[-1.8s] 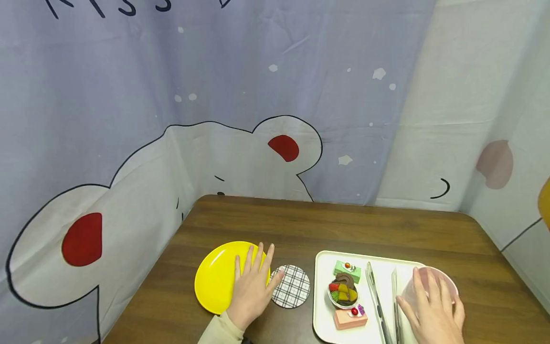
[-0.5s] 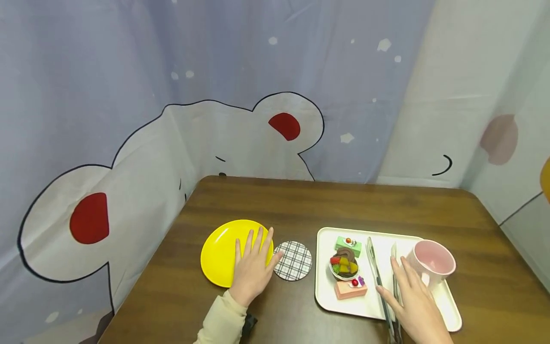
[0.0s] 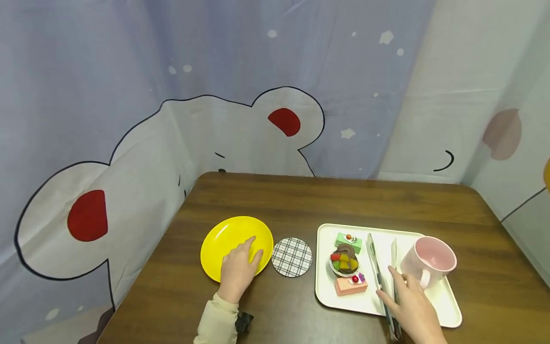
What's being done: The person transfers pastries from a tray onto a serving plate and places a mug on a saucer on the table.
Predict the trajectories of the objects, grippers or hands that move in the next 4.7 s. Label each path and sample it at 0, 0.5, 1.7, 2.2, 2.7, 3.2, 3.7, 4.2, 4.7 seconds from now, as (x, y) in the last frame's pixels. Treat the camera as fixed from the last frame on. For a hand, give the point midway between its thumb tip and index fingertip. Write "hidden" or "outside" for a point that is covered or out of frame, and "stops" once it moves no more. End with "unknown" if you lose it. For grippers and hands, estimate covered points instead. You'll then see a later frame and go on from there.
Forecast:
metal tongs: (385, 283) (383, 281) (413, 302) (397, 302) (392, 307) (396, 311) (387, 310) (356, 296) (322, 279)
pink cake slice: (351, 284) (351, 284) (351, 284) (351, 284) (348, 284) (351, 287) (340, 279) (315, 265) (286, 251)
left hand: (255, 244) (216, 245) (203, 254) stops
right hand: (379, 277) (380, 288) (418, 320) (406, 318) (399, 319) (405, 323) (392, 321) (362, 307) (328, 289)

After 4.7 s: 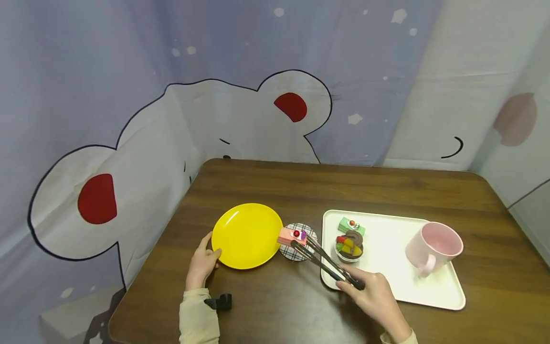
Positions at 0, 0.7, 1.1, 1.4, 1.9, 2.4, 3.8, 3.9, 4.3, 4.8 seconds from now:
metal tongs: (327, 264) (283, 255) (278, 258) (282, 259) (287, 261) (332, 246) (378, 255) (377, 255) (377, 249) (369, 241)
pink cake slice: (292, 237) (251, 236) (244, 243) (249, 244) stops
green cake slice: (352, 226) (352, 226) (352, 226) (352, 226) (352, 226) (352, 226) (349, 225) (350, 225) (351, 215) (341, 202)
right hand: (333, 274) (290, 261) (284, 263) (288, 266) (293, 268) (336, 255) (382, 265) (382, 264) (382, 259) (371, 252)

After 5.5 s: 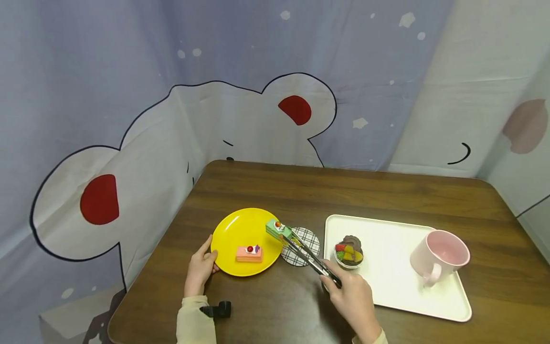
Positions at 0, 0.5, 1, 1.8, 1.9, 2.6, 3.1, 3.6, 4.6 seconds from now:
metal tongs: (311, 258) (294, 261) (296, 259) (326, 261) (334, 258) (369, 264) (374, 270) (369, 272) (366, 265)
green cake slice: (278, 230) (262, 239) stops
right hand: (317, 266) (298, 266) (302, 266) (333, 270) (341, 268) (374, 274) (379, 279) (374, 280) (365, 278)

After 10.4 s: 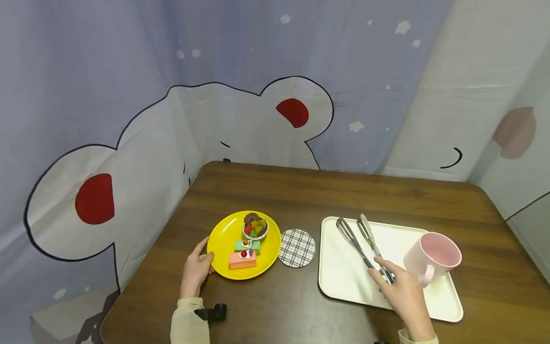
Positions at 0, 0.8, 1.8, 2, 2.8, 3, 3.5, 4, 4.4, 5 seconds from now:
metal tongs: (369, 250) (381, 271) (390, 280) stops
pink mug: (432, 257) (432, 257) (432, 257) (432, 257) (432, 257) (430, 257) (428, 259) (427, 260) (430, 256) (396, 237)
right hand: (366, 262) (384, 287) (392, 287) (404, 285) (414, 274) (410, 270) (405, 275) (408, 277) (411, 275) (382, 263)

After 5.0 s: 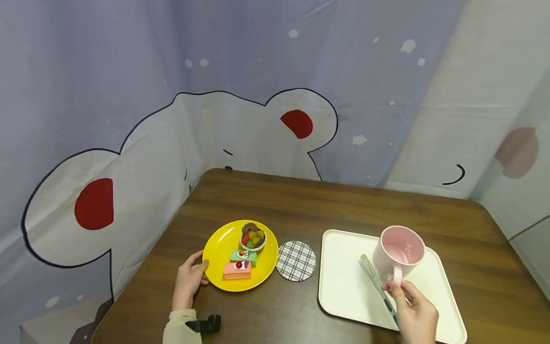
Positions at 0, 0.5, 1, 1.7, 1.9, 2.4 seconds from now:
pink mug: (399, 253) (350, 240) (317, 238) (297, 243) stops
right hand: (384, 279) (342, 267) (312, 262) (294, 266) stops

